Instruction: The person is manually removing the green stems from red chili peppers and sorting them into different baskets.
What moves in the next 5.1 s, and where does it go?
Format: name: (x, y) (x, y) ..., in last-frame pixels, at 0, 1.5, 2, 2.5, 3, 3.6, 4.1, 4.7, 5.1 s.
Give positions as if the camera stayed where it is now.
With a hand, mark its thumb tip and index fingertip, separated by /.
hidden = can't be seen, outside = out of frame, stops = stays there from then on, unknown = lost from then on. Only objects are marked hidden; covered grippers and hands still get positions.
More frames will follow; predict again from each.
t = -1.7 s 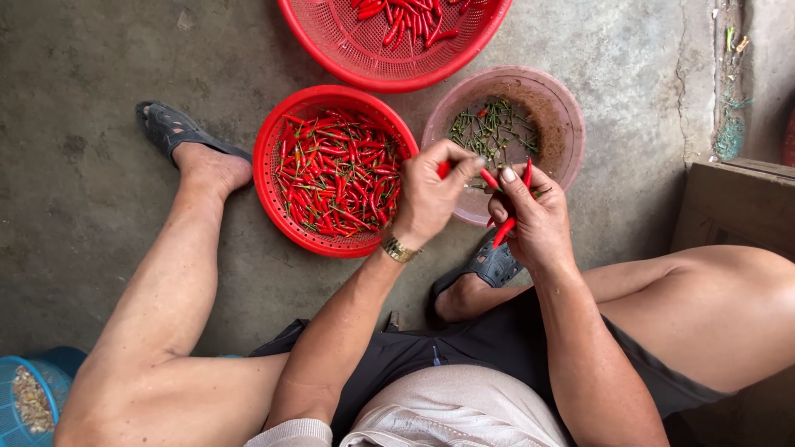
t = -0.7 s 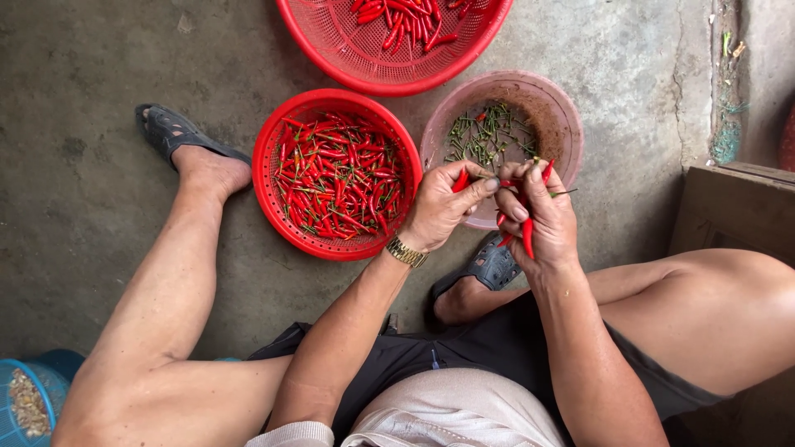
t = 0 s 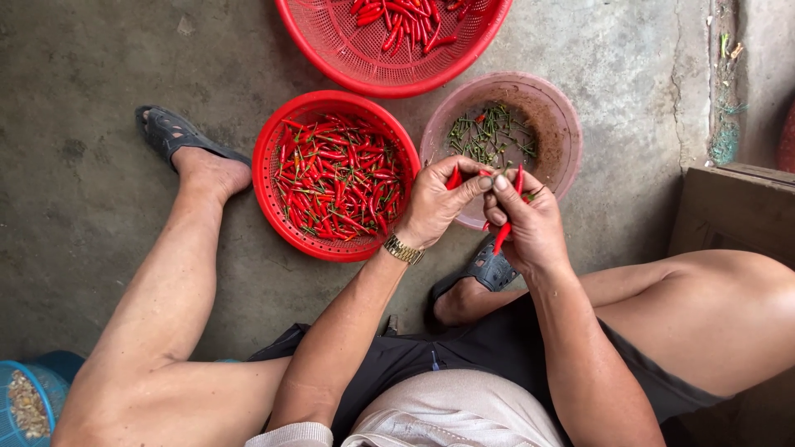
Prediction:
bunch of red chili peppers: (508, 209) (496, 232) (489, 219) (497, 229) (511, 210) (492, 196) (513, 204) (490, 195) (492, 192)
left hand: (491, 178)/(489, 166) (449, 125)/(455, 139) (471, 159)/(460, 175) (458, 151)/(457, 167) (476, 145)/(448, 79) (482, 172)/(477, 170) (481, 178)/(480, 176) (462, 168)/(456, 164) (464, 158)/(466, 161)
right hand: (501, 178)/(497, 178) (499, 185)/(494, 181) (485, 189)/(479, 190) (498, 186)/(493, 189) (528, 169)/(521, 170) (495, 183)/(485, 191) (542, 163)/(528, 170) (484, 186)/(482, 189) (490, 186)/(486, 187)

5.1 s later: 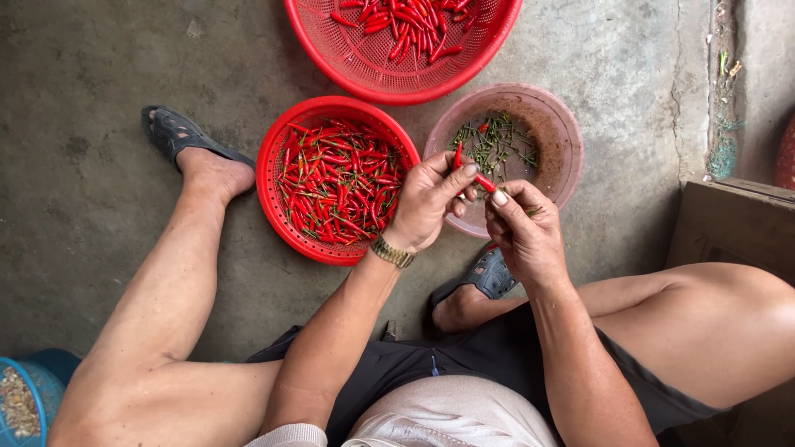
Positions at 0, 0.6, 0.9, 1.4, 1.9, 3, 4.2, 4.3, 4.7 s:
bunch of red chili peppers: (499, 201) (493, 207) (518, 210) (493, 206) (498, 200) (495, 197) (493, 189) (491, 179) hidden
left hand: (473, 167)/(474, 169) (471, 164)/(468, 177) (456, 159)/(461, 172) (494, 193)/(492, 197) (473, 168)/(473, 169) (509, 204)/(500, 187) (482, 173)/(478, 172) (475, 163)/(474, 166) (355, 69)/(307, 26)
right hand: (498, 195)/(494, 196) (489, 200)/(484, 205) (499, 194)/(503, 182) (472, 214)/(490, 176) (504, 195)/(494, 195) (511, 187)/(510, 206) (507, 189)/(500, 197) (514, 187)/(504, 194) (524, 183)/(528, 177)

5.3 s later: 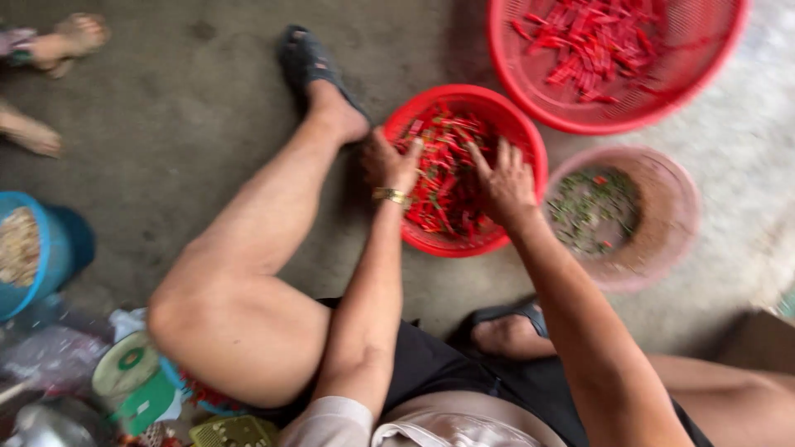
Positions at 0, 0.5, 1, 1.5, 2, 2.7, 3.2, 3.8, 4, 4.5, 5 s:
small red plastic basket: (462, 171) (482, 176) (460, 180) (468, 185) (429, 168) (429, 168) (452, 187) (423, 171) (434, 177) (469, 175) (469, 175)
large red mesh basket: (616, 43) (616, 43) (616, 43) (616, 43) (616, 43) (616, 43) (616, 43) (616, 43) (616, 43) (661, 50) (713, 77)
bunch of red chili peppers: hidden hidden (493, 196) (496, 212) (492, 204) (521, 273) (579, 251) (546, 228) (576, 229) (692, 313) (668, 309)
left hand: (420, 140)/(384, 130) (436, 142)/(403, 124) (427, 140)/(403, 124) (487, 167)/(478, 150) (435, 297)/(421, 286) outside (517, 328)/(527, 291) (481, 259)/(470, 233) (543, 204)/(534, 182) (589, 166)/(585, 146) (648, 278)/(628, 281)
right hand: (490, 188)/(474, 143) (499, 212)/(495, 183) (487, 217)/(488, 199) (480, 216)/(484, 206) (478, 206)/(479, 207) (506, 270)/(510, 265) (566, 245)/(568, 249) (534, 227)/(536, 226) (567, 225)/(566, 221) (695, 306)/(680, 296) (654, 301)/(647, 302)

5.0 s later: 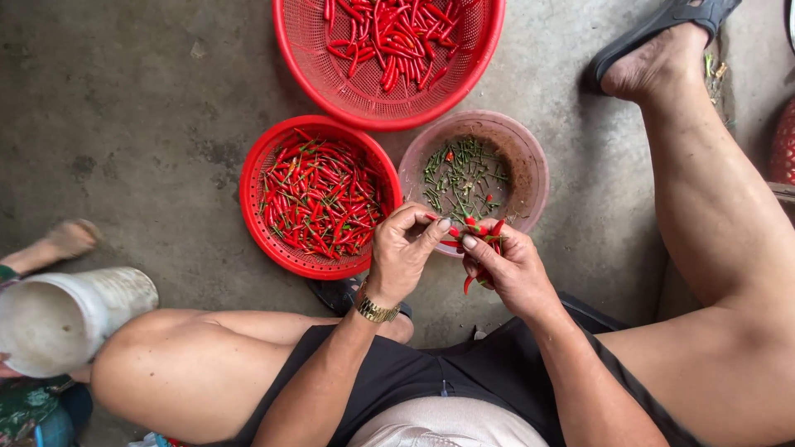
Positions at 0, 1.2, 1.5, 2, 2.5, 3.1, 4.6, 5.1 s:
bunch of red chili peppers: (481, 240) (472, 228) (477, 223) (485, 220) (475, 227) (492, 211) (484, 225) (492, 231)
left hand: (448, 223)/(441, 231) (434, 213)/(436, 217) (437, 209)/(436, 214) (451, 221)/(448, 211) (443, 210)/(442, 213) (416, 175)/(425, 175) unknown
right hand: (468, 238)/(467, 241) (464, 224)/(459, 226) (468, 218)/(462, 219) (477, 211)/(468, 211) (460, 227)/(460, 231) (480, 211)/(480, 208) (473, 224)/(470, 222) (475, 228)/(473, 228)

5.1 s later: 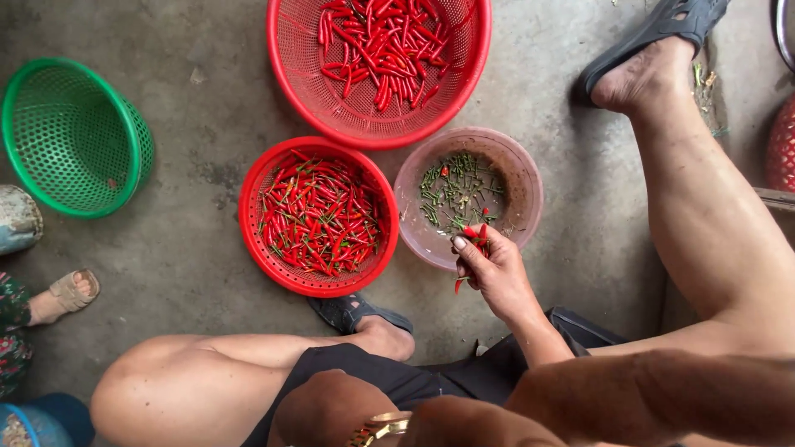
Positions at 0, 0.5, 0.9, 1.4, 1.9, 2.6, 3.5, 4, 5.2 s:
bunch of red chili peppers: (476, 242) (483, 236) (468, 252) (467, 239) (460, 245) (459, 242) (469, 244) (470, 242) (473, 239)
right hand: (459, 240)/(457, 239) (466, 241)/(464, 237) (449, 252)/(449, 255) (458, 231)/(452, 235) (442, 248)/(447, 257) (453, 240)/(446, 252) (463, 247)/(454, 241) (458, 235)/(452, 235) (474, 225)/(469, 222)

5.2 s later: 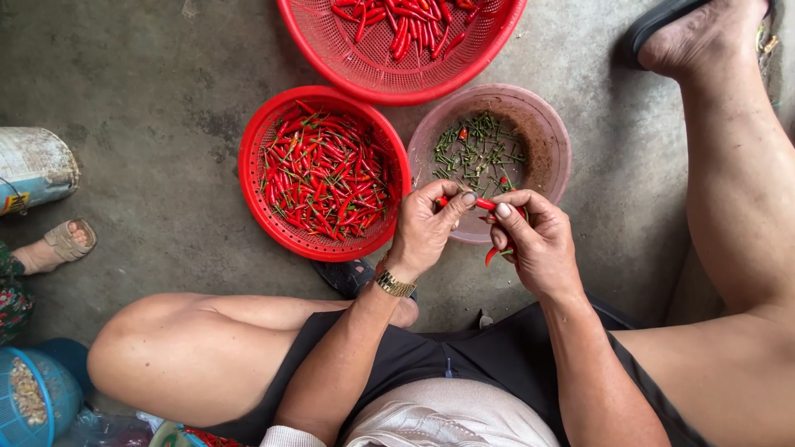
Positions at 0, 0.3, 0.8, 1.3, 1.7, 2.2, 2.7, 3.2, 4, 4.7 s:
bunch of red chili peppers: (499, 221) (501, 222) (499, 233) (492, 227) (502, 225) (506, 222) (495, 232) (503, 211) (518, 238) (492, 230)
left hand: (471, 197)/(470, 199) (464, 190)/(471, 183) (465, 186)/(466, 193) (472, 196)/(471, 201) (447, 141)/(461, 138) (429, 108)/(438, 107) (423, 28)/(424, 30) (441, 6)/(439, 17) (520, 208)/(525, 196) (457, 206)/(453, 199)
right hand: (502, 205)/(496, 201) (511, 201)/(503, 200) (513, 200)/(496, 201) (498, 209)/(490, 212) (512, 200)/(499, 205) (520, 203)/(516, 209) (506, 215)/(506, 225) (508, 198)/(507, 207) (538, 211)/(524, 215) (486, 215)/(479, 209)

